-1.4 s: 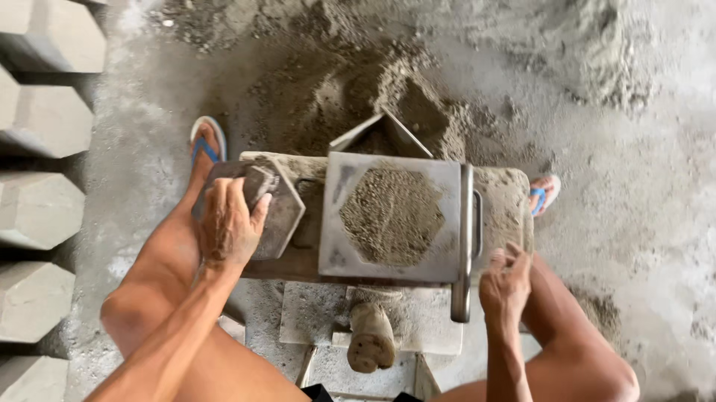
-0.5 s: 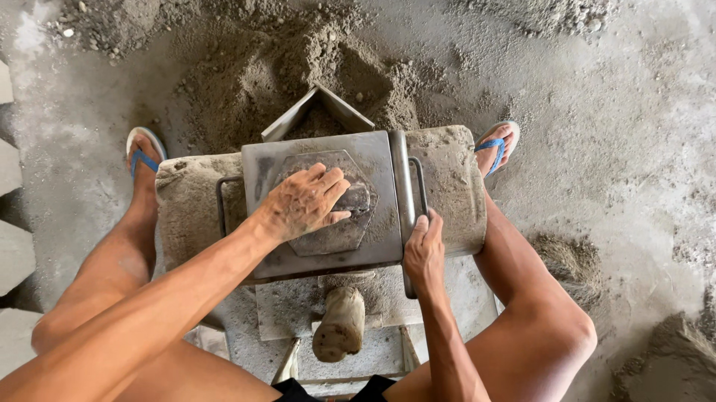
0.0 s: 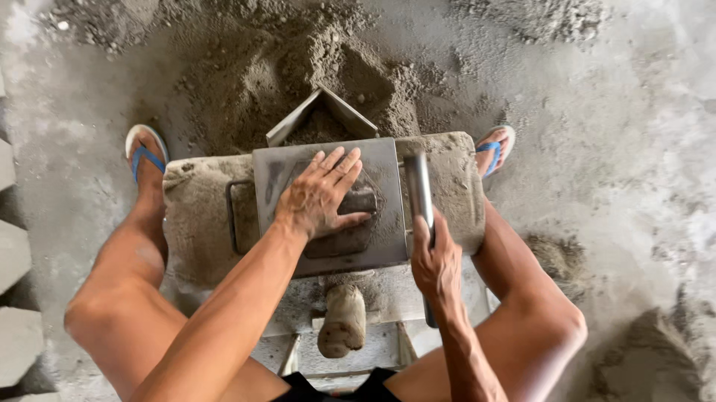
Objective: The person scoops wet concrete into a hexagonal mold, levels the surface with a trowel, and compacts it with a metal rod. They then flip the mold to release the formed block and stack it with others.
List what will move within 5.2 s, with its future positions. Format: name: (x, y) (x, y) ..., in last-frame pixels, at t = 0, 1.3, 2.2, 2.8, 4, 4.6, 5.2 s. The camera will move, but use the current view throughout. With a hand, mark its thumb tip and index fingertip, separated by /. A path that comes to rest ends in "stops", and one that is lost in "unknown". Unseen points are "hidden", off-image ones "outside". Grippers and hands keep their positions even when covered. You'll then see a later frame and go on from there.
hexagonal metal press lid: (345, 203) (329, 208) stops
metal rod: (424, 229) (388, 170) (342, 240) (353, 244) (349, 247) (359, 209) (335, 251)
left hand: (368, 220)/(358, 164) (326, 265)/(283, 188) (327, 264)/(284, 189) (327, 261)/(286, 186) (327, 239)/(288, 168) (317, 242)/(271, 184) (326, 267)/(280, 187)
right hand: (420, 218)/(423, 208) (334, 220)/(336, 229) (331, 231)/(331, 245) (347, 226)/(347, 253) (343, 232)/(348, 253) (354, 246)/(338, 236) (323, 240)/(328, 269)

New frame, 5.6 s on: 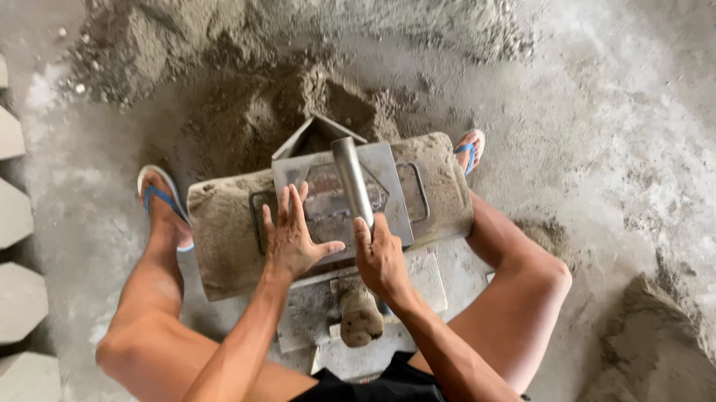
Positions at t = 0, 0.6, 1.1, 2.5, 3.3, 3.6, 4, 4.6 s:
hexagonal metal press lid: (331, 201) (331, 201) (331, 201) (379, 336) (375, 335) (377, 332) (379, 335) (260, 244)
metal rod: (360, 218) (456, 194) (460, 185) (465, 178) stops
steel mold with hexagonal cavity and handles: (341, 204) (341, 204) (341, 204) (378, 331) (361, 276) stops
left hand: (345, 248)/(296, 186) (435, 164)/(435, 159) (321, 125)/(321, 128) (286, 314)/(294, 330) (300, 290)/(306, 295) (383, 361)/(373, 318) (388, 354)/(376, 324) (272, 248)/(247, 236)
right hand: (359, 218)/(360, 238) (451, 185)/(464, 196) (452, 176)/(472, 161) (441, 269)/(434, 272) (432, 268)/(425, 262) (397, 352)/(393, 315) (402, 345)/(393, 322) (278, 226)/(264, 223)

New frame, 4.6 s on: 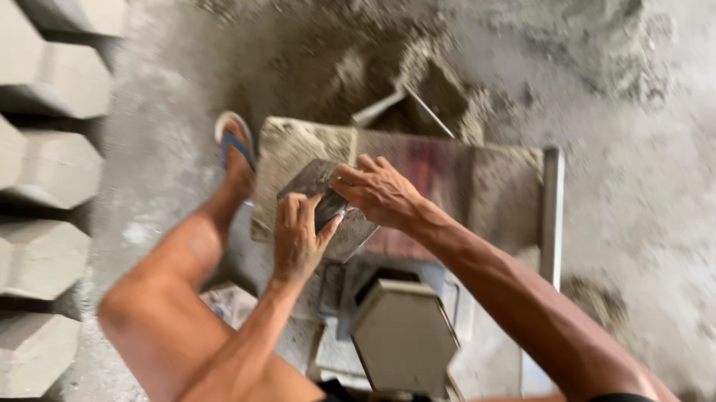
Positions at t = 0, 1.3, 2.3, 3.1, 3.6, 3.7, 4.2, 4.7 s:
hexagonal metal press lid: (329, 210) (292, 187) stops
left hand: (343, 219)/(320, 196) (334, 286)/(367, 280) unknown
right hand: (354, 199)/(342, 190) (477, 309)/(446, 289) unknown

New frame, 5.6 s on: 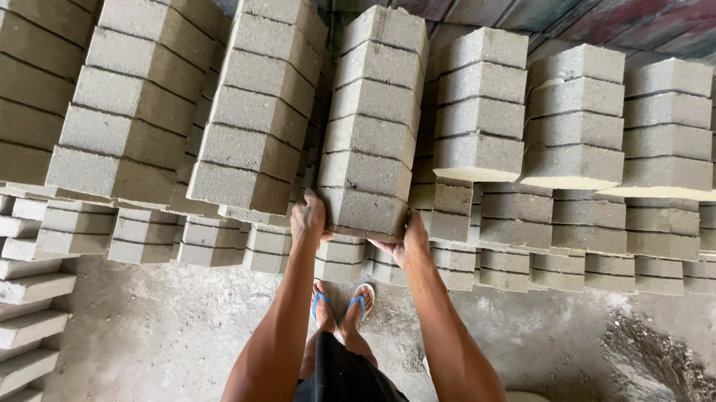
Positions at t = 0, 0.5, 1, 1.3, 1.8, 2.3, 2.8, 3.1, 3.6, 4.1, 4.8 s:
dark hexagonal base plate: (362, 234) (357, 234) (391, 307) (522, 377) outside outside outside outside outside outside outside
left hand: (309, 195)/(317, 212) (310, 221)/(321, 222) (348, 297)/(358, 287) (547, 355)/(532, 344) outside outside outside outside outside outside outside
right hand: (410, 206)/(396, 213) (400, 238)/(396, 236) (442, 317)/(432, 301) outside/(568, 393) outside outside outside outside outside outside outside

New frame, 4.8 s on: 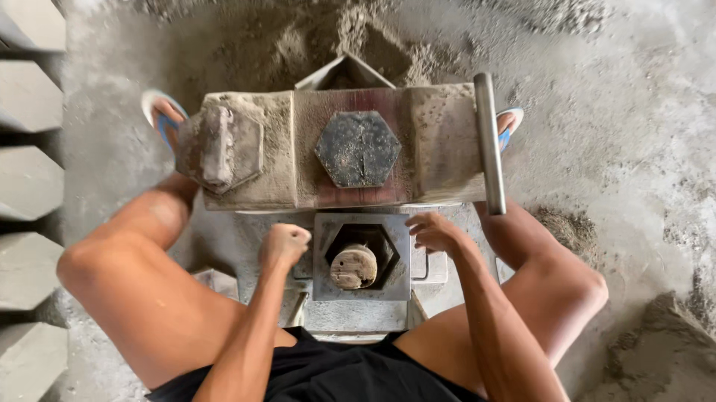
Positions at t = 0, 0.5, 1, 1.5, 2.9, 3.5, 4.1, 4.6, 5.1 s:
steel mold with hexagonal cavity and handles: (361, 257) (365, 270) (371, 268) (360, 146) hidden (365, 159) stops
flat rectangular scraper: (319, 73) (319, 73) (319, 73) (319, 73) (262, 19) (275, 27) (289, 73) (313, 72) outside
flat rectangular scraper: (370, 71) (370, 71) (370, 71) (370, 71) outside (422, 39) (387, 67) (375, 71) (405, 9)
left hand: (308, 240)/(312, 237) (299, 246)/(295, 256) (275, 248)/(269, 266) (270, 130)/(261, 125) (262, 14)/(258, 27) (268, 23)/(269, 33) (281, 71)/(278, 79) (310, 74)/(309, 80) (304, 4)/(303, 11)
right hand: (419, 243)/(404, 225) (426, 245)/(428, 244) (466, 215)/(454, 227) (446, 105)/(438, 117) (378, 9)/(380, 11) (427, 39)/(431, 35) (391, 61)/(400, 70) (378, 71)/(375, 86) (404, 29)/(401, 36)

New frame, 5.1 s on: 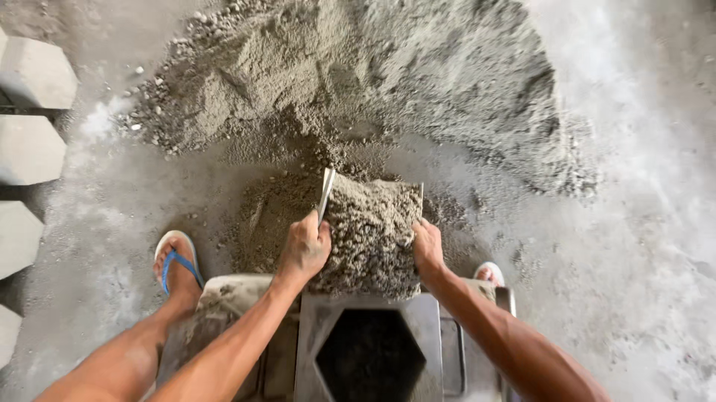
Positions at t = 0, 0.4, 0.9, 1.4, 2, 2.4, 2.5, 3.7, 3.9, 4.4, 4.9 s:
flat rectangular scraper: (324, 199) (332, 259) (330, 265) (340, 315) (377, 354) (333, 203) (329, 207) (316, 267) (348, 309) (332, 322) (368, 285)
flat rectangular scraper: (421, 207) (454, 266) (378, 315) (426, 337) outside (386, 249) (371, 247) (352, 320) (370, 366) outside (458, 359)
left hand: (325, 228)/(322, 223) (327, 297)/(328, 278) (321, 311)/(311, 292) (338, 373)/(328, 346) (347, 373)/(370, 358) (322, 228)/(321, 216) (320, 229)/(319, 218) (311, 314)/(302, 281) (327, 368)/(330, 324) (323, 390)/(319, 354) (347, 315)/(358, 285)
right hand: (419, 225)/(414, 224) (441, 286)/(430, 295) (405, 326)/(399, 332) (446, 374)/(434, 324) outside (412, 256)/(407, 253) (391, 251)/(386, 248) (389, 315)/(365, 307) (414, 369)/(384, 358) outside (480, 371)/(483, 401)

